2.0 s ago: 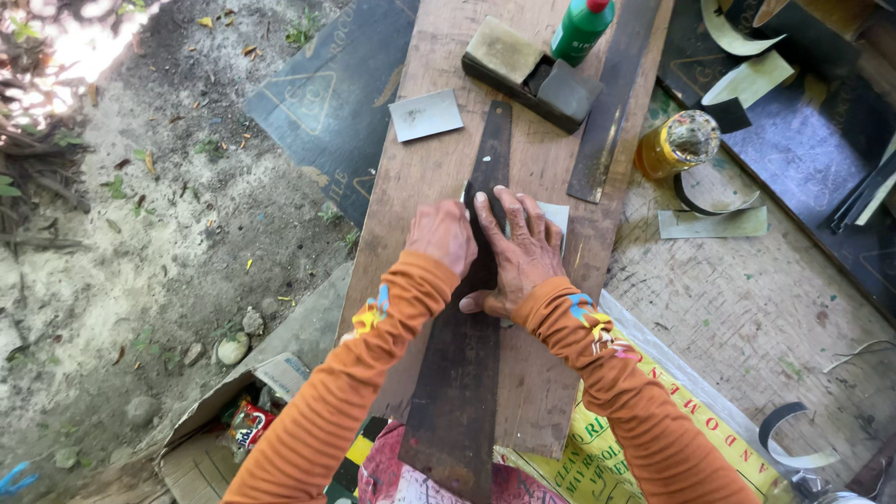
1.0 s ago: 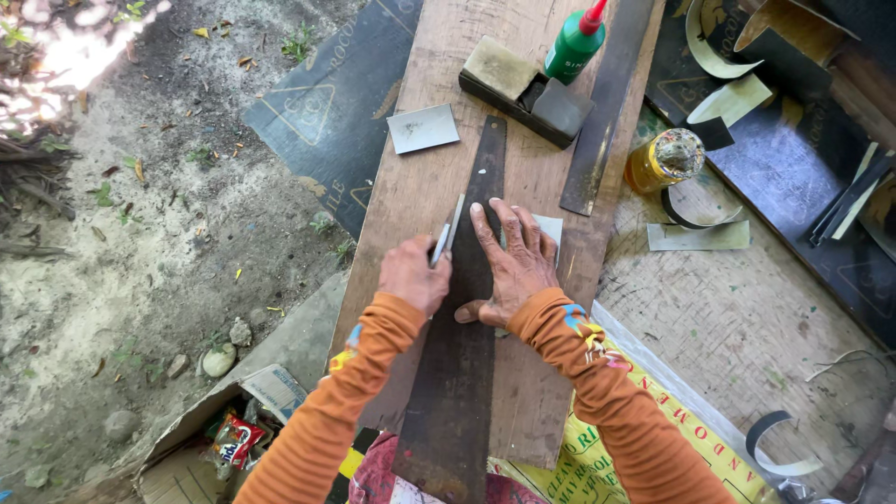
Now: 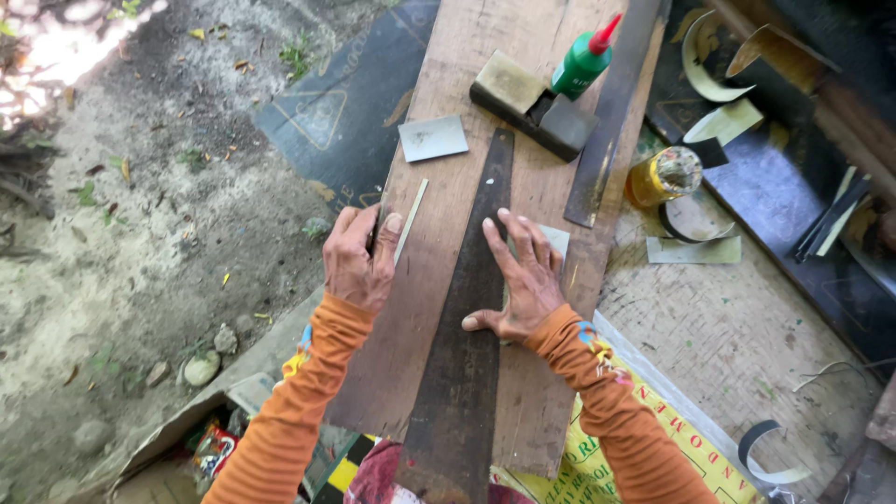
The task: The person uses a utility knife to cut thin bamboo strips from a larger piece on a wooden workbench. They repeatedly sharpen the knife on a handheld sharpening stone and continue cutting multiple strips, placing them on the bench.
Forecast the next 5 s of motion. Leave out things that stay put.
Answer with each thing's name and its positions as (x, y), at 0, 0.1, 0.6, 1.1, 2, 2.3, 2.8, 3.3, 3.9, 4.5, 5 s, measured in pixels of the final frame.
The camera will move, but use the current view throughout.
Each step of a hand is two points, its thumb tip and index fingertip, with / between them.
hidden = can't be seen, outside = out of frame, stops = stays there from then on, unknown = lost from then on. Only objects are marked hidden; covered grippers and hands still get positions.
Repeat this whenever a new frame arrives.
metal utility knife: (375, 235) (403, 195) (548, 160) (517, 171) (514, 185) stops
yellow jar with crusty lid: (664, 176) (664, 176) (664, 176) (664, 176) (663, 227) (630, 235) (599, 248) (594, 255) (585, 261) (629, 279) (606, 280)
dark hand saw blade: (466, 330) (469, 306) stops
thin pale strip: (407, 228) (431, 225) stops
pale flat sheet piece: (556, 246) (557, 245) (552, 249) (524, 286) stops
left hand: (391, 216)/(387, 208) (405, 209)/(407, 199) (538, 161)/(536, 159) (522, 188)/(518, 193) (593, 160)/(632, 183) (606, 226)/(624, 200) (577, 242)/(588, 209) (559, 255)/(573, 211) (562, 274)/(568, 221) (582, 286)/(606, 239) (580, 251)/(591, 234)
right hand: (463, 318)/(487, 221) (467, 295)/(491, 222) (474, 285)/(495, 238) (519, 267)/(528, 230) (630, 238)/(683, 191) (588, 234)/(649, 204) (561, 246)/(604, 217) (553, 260)/(602, 225) (540, 265)/(586, 227) (575, 294)/(623, 253) (567, 298)/(611, 252)

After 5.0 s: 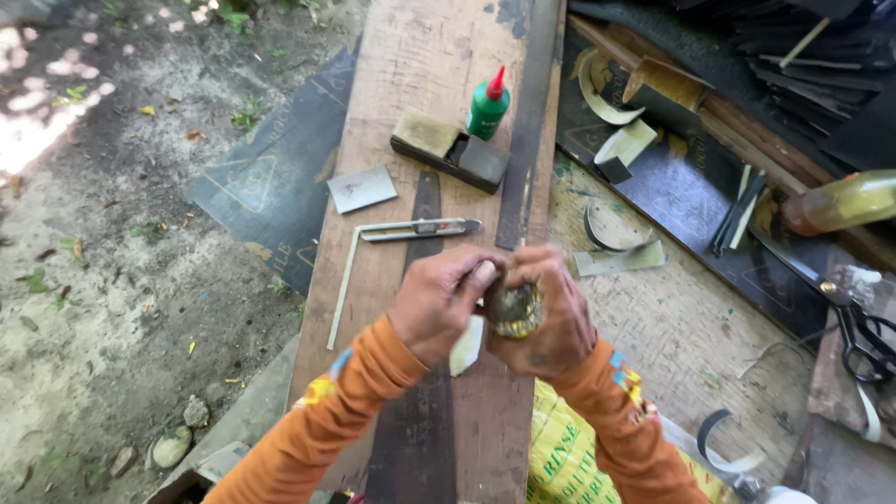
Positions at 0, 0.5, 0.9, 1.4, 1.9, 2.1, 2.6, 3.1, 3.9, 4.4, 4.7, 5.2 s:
metal utility knife: (420, 230) (420, 230) (420, 230) (428, 189) (451, 162) (457, 163) (465, 174) (458, 163) (458, 174) (451, 173) (464, 193) (449, 168)
yellow jar with crusty lid: (512, 305) (604, 203) (577, 193) stops
green oil bottle with red nozzle: (487, 108) (487, 108) (487, 108) (484, 100) (523, 117) (523, 118) (522, 115) (516, 96) (504, 109) stops
left hand: (496, 281)/(506, 264) (409, 315)/(415, 338) (419, 243)/(432, 204) (423, 219)/(429, 196) (450, 187)/(449, 185) (453, 186)/(452, 185) (452, 193)/(460, 187) (461, 189)/(459, 186) (452, 200)/(452, 193) (449, 195)/(449, 191) (453, 206)/(456, 197) (439, 196)/(441, 192)
right hand: (492, 326)/(519, 278) (580, 193)/(631, 170) (549, 211)/(585, 170) (474, 131)/(502, 82) (539, 138)/(514, 116) (539, 144)/(511, 119) (532, 139)/(513, 116) (498, 132)/(519, 88) (483, 202)/(528, 137) (477, 209)/(533, 147) stops

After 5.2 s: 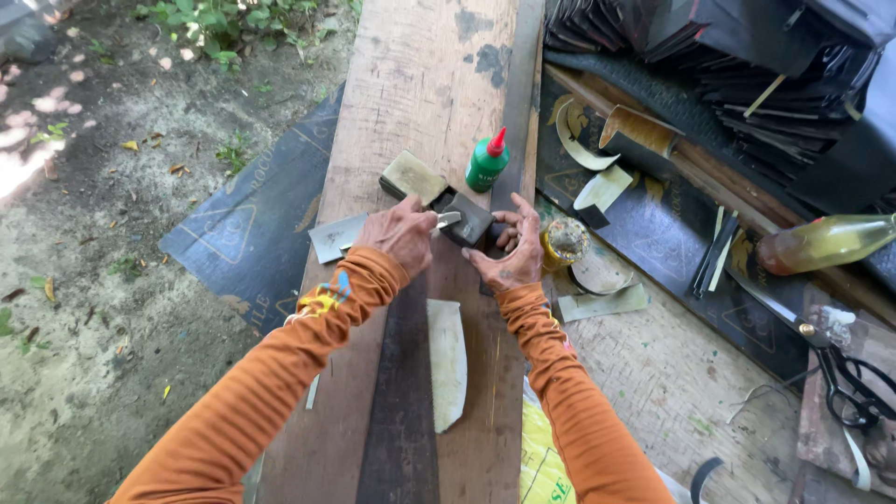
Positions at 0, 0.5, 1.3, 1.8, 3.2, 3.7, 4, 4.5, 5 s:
metal utility knife: (437, 223) (452, 242) (441, 243) (442, 229) (433, 227) (444, 248) (443, 244) (438, 228) (444, 248)
left hand: (427, 245)/(429, 240) (435, 246)/(441, 236) (445, 240)/(440, 248) (440, 253)/(437, 238) (428, 236)/(431, 243) (432, 247)/(435, 244) (433, 263)/(433, 252) (427, 242)/(428, 237) (433, 248)/(437, 245)
right hand: (465, 256)/(514, 199) (466, 256)/(514, 200) (467, 255)/(514, 199) (466, 257)/(514, 201) (466, 255)/(513, 201) (466, 257)/(505, 218) stops

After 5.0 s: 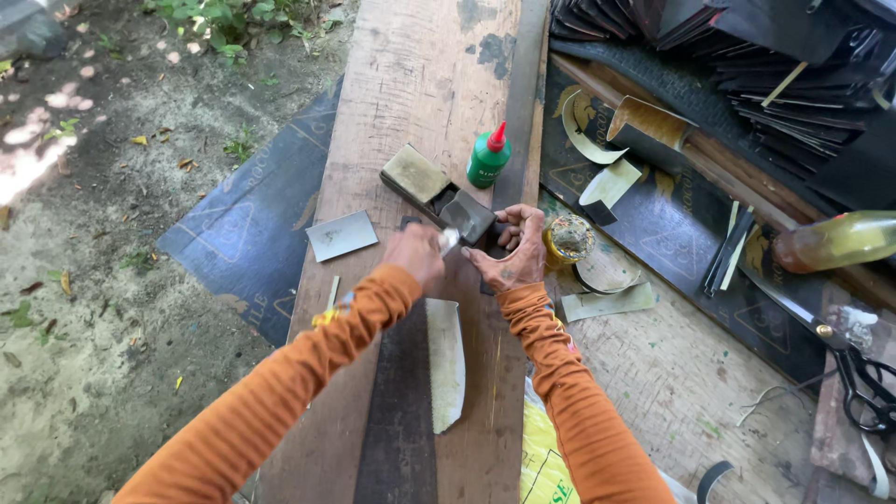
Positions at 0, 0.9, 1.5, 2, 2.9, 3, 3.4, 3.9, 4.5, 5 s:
metal utility knife: (444, 244) (441, 221) (433, 210) (445, 246) (431, 221) (449, 243) (434, 222) (433, 227) (440, 233) (445, 238)
left hand: (433, 244)/(437, 241) (429, 230)/(431, 229) (434, 235)/(428, 233) (435, 249)/(440, 259) (438, 228)/(433, 235) (438, 237)/(436, 233) (427, 227)/(430, 230) (431, 242)/(428, 237) stops

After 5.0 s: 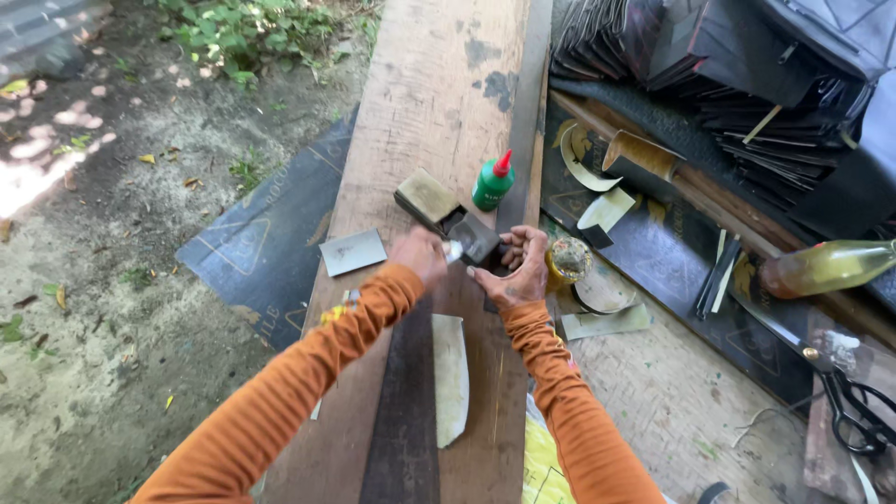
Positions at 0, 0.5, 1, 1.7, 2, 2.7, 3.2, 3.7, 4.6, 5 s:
metal utility knife: (449, 252) (446, 235) (447, 240) (325, 262) (328, 259) (340, 268) (307, 293) outside outside outside
dark hand saw blade: (407, 395) (407, 395) (407, 395) (407, 395) (407, 395) (407, 395) (407, 395) (407, 395) (398, 432) (384, 423)
pale flat sheet piece: (449, 379) (449, 379) (449, 379) (449, 379) (449, 379) (449, 379) (449, 379) (440, 428) (462, 346) (436, 367)
left hand: (444, 250)/(439, 250) (443, 250)/(441, 246) (437, 262)/(436, 255) (330, 259)/(320, 282) (323, 258)/(318, 264) (327, 271)/(320, 284) (308, 299)/(305, 294) outside outside outside
right hand: (470, 267)/(514, 227) (468, 269)/(513, 230) (470, 269)/(515, 229) (422, 263)/(416, 254) (391, 250)/(384, 244) (392, 246)/(385, 240) (396, 247)/(393, 236) (433, 338)/(418, 306) (447, 350)/(440, 309) (422, 369)/(442, 308)

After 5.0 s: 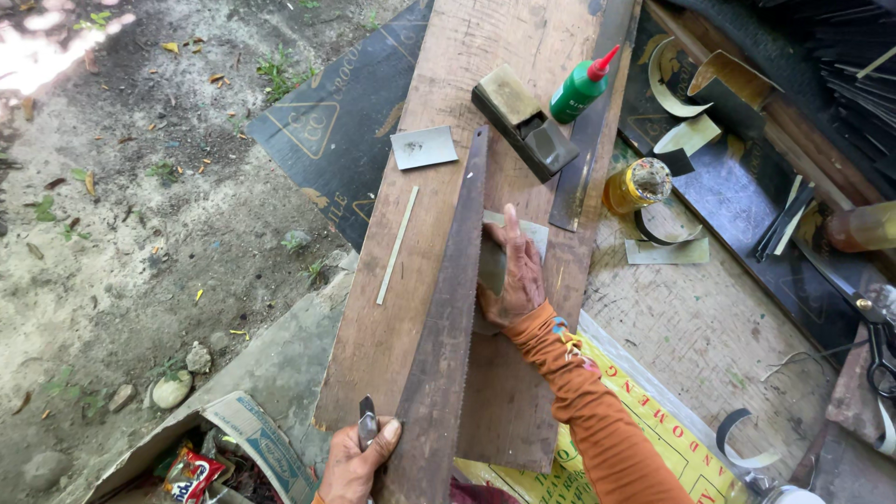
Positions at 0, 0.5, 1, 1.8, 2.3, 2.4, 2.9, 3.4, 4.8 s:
metal utility knife: (367, 424) (380, 447) (390, 454) (391, 456) (385, 467) (384, 468) (384, 465) (320, 468) (446, 209)
dark hand saw blade: (448, 311) (463, 321) (462, 317) (462, 311) (460, 314) (459, 313) (460, 314) (459, 315) (461, 308)
pale flat sheet piece: (501, 266) (527, 246) (528, 239) (530, 238) (530, 238) (530, 237) (530, 236) (531, 235) (521, 235)
left hand: (395, 428)/(402, 433) (408, 440)/(408, 443) (414, 440)/(412, 439) (417, 442)/(412, 464) (412, 452)/(402, 478) (412, 453)/(402, 475) (414, 451)/(404, 472) (349, 451)/(340, 460) (449, 208)/(453, 225)
right hand: (479, 271)/(517, 207) (508, 261)/(508, 213) (477, 259)/(480, 223) (479, 261)/(479, 225) (480, 261)/(479, 227) (480, 261)/(479, 227) (478, 263)/(479, 227) (448, 310)/(474, 214) (447, 318)/(467, 215)

